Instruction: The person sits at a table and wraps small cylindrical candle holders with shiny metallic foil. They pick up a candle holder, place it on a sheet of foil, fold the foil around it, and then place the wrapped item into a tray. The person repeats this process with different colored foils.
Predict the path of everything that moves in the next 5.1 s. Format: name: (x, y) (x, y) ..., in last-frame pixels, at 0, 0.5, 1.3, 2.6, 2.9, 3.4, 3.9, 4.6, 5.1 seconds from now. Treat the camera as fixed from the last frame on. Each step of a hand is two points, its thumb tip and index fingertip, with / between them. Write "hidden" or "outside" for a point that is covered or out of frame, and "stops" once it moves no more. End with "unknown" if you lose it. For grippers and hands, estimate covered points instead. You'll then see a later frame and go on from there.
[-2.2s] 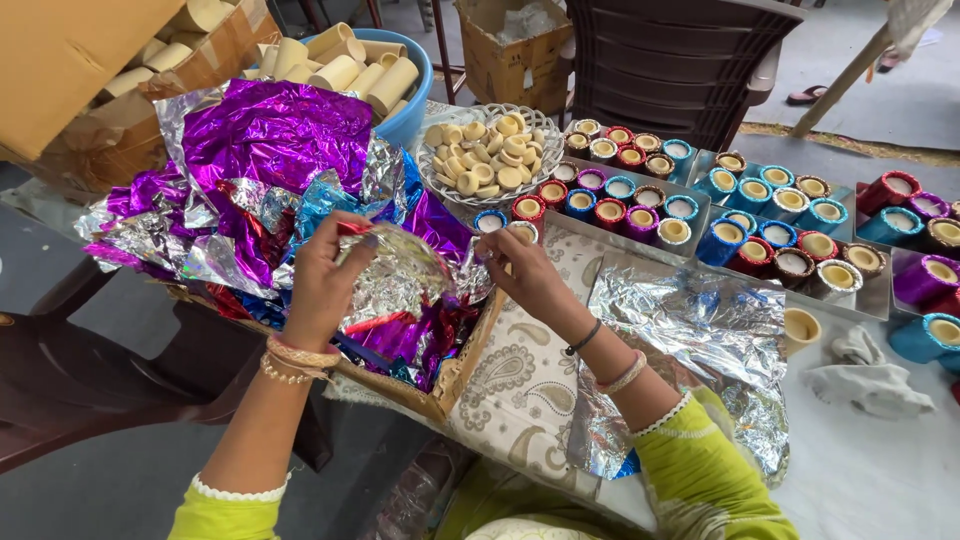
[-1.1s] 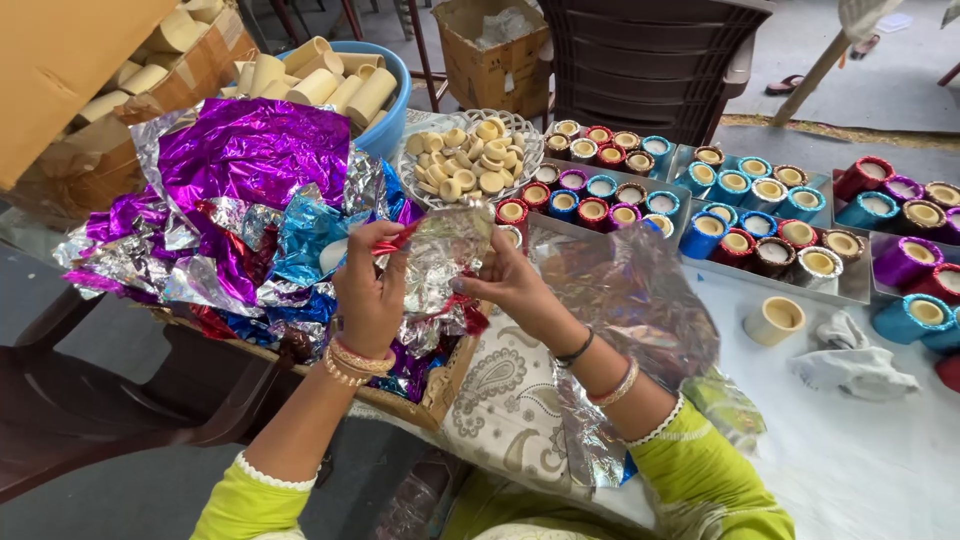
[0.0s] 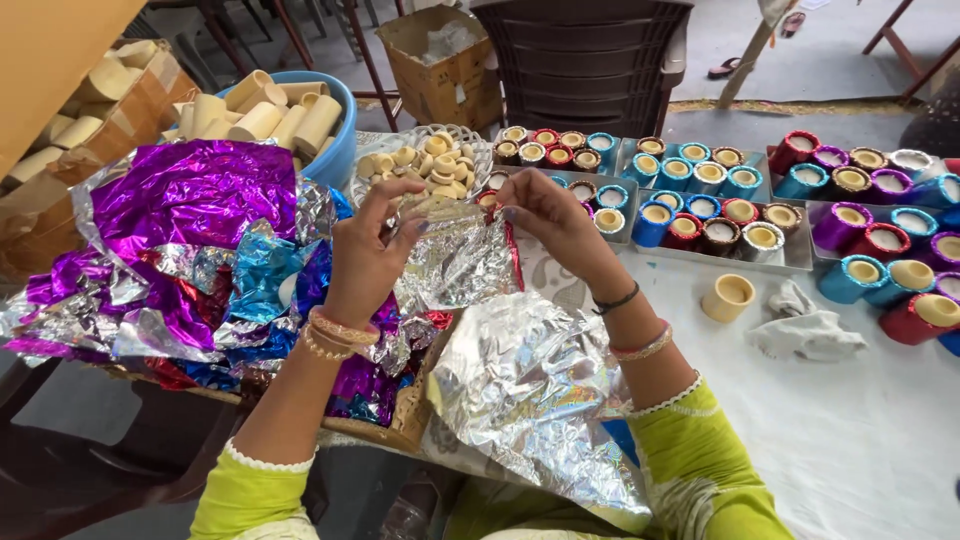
small red and silver foil sheet: (454, 260) (472, 248) (551, 236) (666, 217) (659, 240) (657, 243) (656, 246) (656, 265) (655, 266)
left hand: (425, 222)/(416, 184) (434, 227)/(427, 198) (514, 211)/(516, 173) (638, 203)/(641, 170) (669, 210)/(670, 186) (666, 214)/(662, 189) (649, 196)/(644, 198) (668, 233)/(664, 223) (658, 232)/(657, 228)
right hand: (505, 214)/(509, 208) (513, 199)/(520, 190) (595, 193)/(598, 195) (726, 193)/(748, 175) (692, 213)/(713, 184) (690, 216)/(705, 188) (683, 220)/(699, 191) (685, 214)/(688, 211) (714, 207)/(718, 198)

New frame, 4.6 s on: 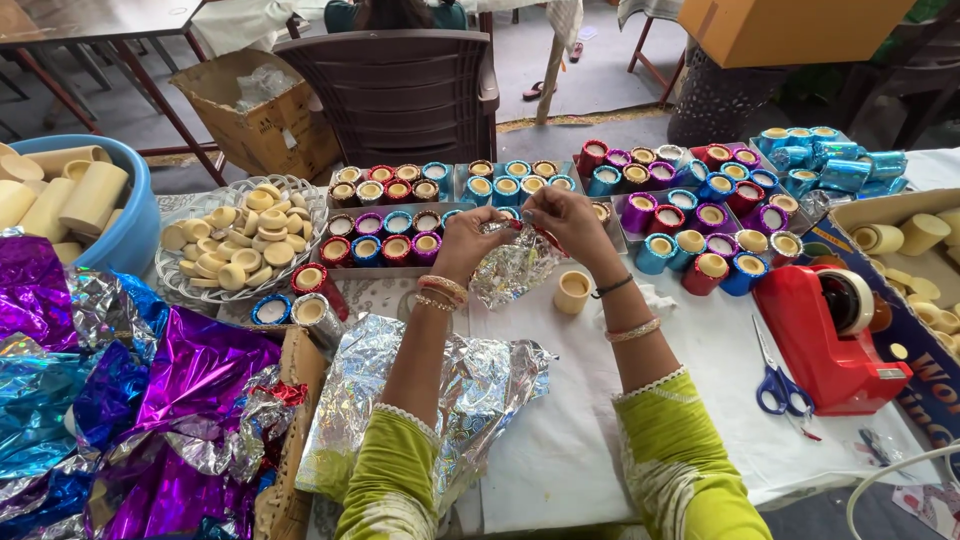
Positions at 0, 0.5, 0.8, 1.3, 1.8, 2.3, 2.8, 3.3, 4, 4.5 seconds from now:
small red and silver foil sheet: (514, 266) (513, 266) (514, 273) (516, 266) (515, 272) (521, 265) (523, 255) (515, 243) (528, 263) (527, 253)
left hand: (517, 235)/(512, 226) (508, 235)/(508, 232) (512, 239)/(512, 232) (517, 242)/(511, 238) (516, 222)/(512, 217) (509, 212)/(503, 209) (512, 227)/(508, 217) (501, 213)/(494, 220) (517, 229)/(517, 214) (518, 224)/(514, 220)
right hand: (526, 214)/(528, 211) (545, 205)/(546, 196) (519, 223)/(521, 217) (547, 190)/(545, 197) (522, 224)/(525, 204) (522, 210)/(525, 207) (537, 198)/(541, 199) (546, 203)/(543, 190) (534, 211)/(529, 205) (528, 242)/(527, 209)

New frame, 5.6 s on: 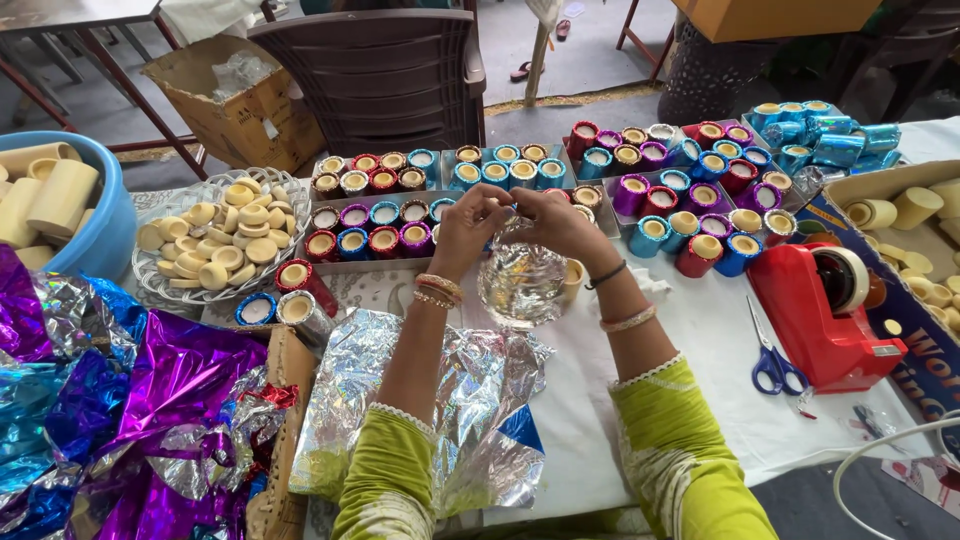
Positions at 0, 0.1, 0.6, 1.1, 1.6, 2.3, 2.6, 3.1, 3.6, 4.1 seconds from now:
small red and silver foil sheet: (523, 278) (524, 271) (534, 270) (527, 260) (519, 254) (545, 267) (570, 298) (563, 306) (564, 308) (545, 320)
left hand: (510, 210)/(507, 200) (515, 218)/(500, 196) (502, 223)/(502, 225) (503, 217)/(501, 218) (495, 214)/(494, 205) (495, 209)/(491, 202) (550, 282)/(555, 268) (523, 344)/(529, 332) (520, 347)/(523, 337) (514, 359)/(525, 336)
right hand: (506, 242)/(511, 214) (508, 231)/(517, 215) (516, 224)/(520, 214) (523, 213)/(536, 215) (527, 204)/(529, 211) (580, 227)/(584, 230) (587, 263)/(593, 257) (585, 273)/(596, 272) (592, 263)/(606, 252) (550, 343)/(552, 322)

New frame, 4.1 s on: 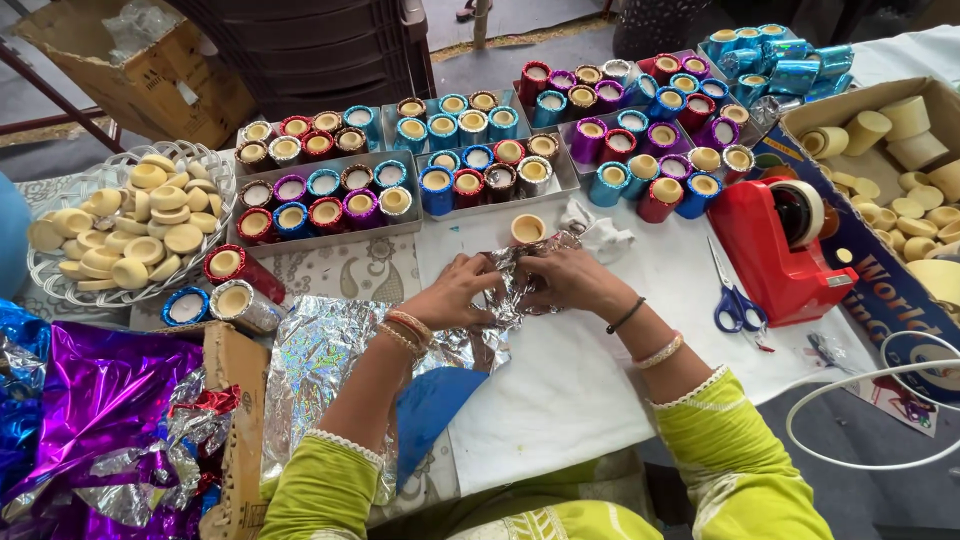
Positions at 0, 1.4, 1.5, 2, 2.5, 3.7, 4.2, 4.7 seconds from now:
small red and silver foil sheet: (518, 279) (516, 280) (517, 280) (525, 279) (534, 281) (534, 273) (544, 299) (539, 291)
left hand: (489, 323)/(498, 298) (487, 314)/(496, 312) (483, 315)/(495, 314) (504, 312)/(503, 284) (496, 319)/(486, 265) (492, 294)/(491, 282) (527, 316)/(527, 292) (512, 319)/(519, 275)
right hand: (525, 303)/(525, 281) (530, 305)/(525, 276) (529, 306)/(524, 274) (538, 304)/(526, 259) (575, 295)/(574, 273) (578, 271)/(579, 260) (570, 294)/(575, 283) (534, 245)/(541, 205)

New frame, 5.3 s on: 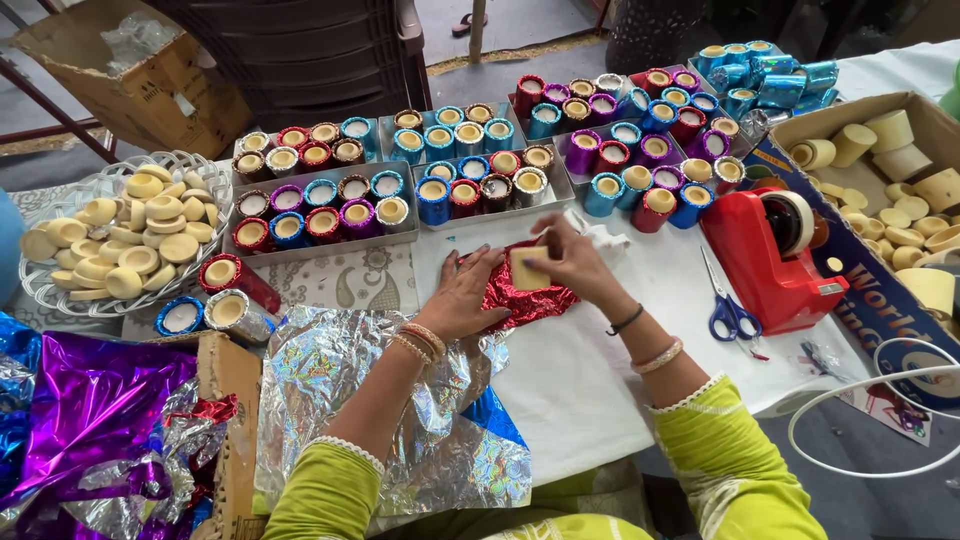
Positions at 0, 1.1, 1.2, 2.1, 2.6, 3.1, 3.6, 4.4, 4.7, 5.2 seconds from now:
large blue and silver foil sheet: (402, 413) (402, 437) (401, 430) (533, 325) (510, 340) (527, 283) (540, 274) (538, 276) (535, 270) (435, 319)
left hand: (506, 315)/(501, 250) (398, 346)/(399, 328) (399, 328)/(399, 300) (384, 258)/(387, 259) (450, 245)/(436, 205) (464, 243)/(476, 212) (490, 220)/(487, 192) (458, 212)/(461, 215) (478, 201)/(462, 174) (390, 251)/(386, 225)
right hand: (531, 256)/(538, 227) (511, 266)/(519, 253) (514, 262)/(521, 246) (549, 259)/(553, 263) (573, 263)/(556, 266) (602, 207)/(589, 185) (579, 226)/(564, 200) (548, 253)/(554, 244) (556, 242)/(558, 246) (549, 231)/(545, 244)

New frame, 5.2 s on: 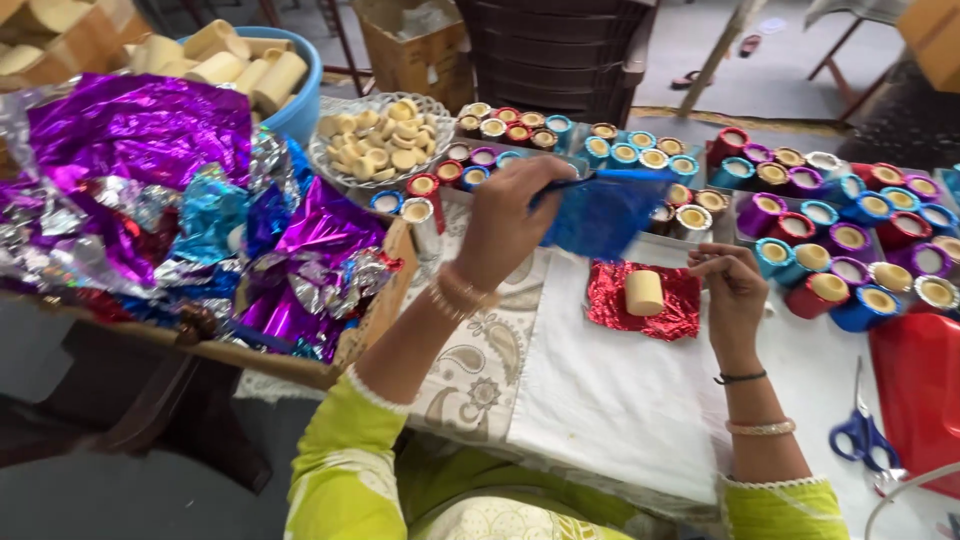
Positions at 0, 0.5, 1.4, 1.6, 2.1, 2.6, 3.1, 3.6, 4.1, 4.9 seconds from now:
small red and silver foil sheet: (641, 305) (641, 305) (641, 305) (641, 305) (641, 305) (641, 305) (641, 305) (663, 319) (648, 299) (629, 303)
large blue and silver foil sheet: (603, 213) (342, 248) (342, 282) (347, 287) (338, 282) (337, 262) (321, 283) stops
cream cylindrical candle holder: (643, 293) (643, 293) (643, 293) (643, 293) (643, 293) (643, 293) (643, 293) (649, 303) (650, 306) (646, 317)
left hand: (563, 198)/(573, 172) (328, 301)/(338, 283) (355, 311)/(366, 267) (350, 299)/(364, 265) (336, 315)/(350, 273) (337, 323)/(362, 281) (486, 288)/(497, 281) (656, 325)/(675, 280) (648, 312)/(678, 291) (639, 314)/(659, 288)
right hand: (700, 260)/(691, 269) (699, 270)/(690, 273) (695, 269)/(687, 272) (703, 276)/(696, 281) (708, 278)/(698, 283) (708, 278)/(697, 282) (699, 277)/(699, 269) (695, 291)/(714, 290) (694, 299)/(706, 279) (667, 292)/(671, 281)

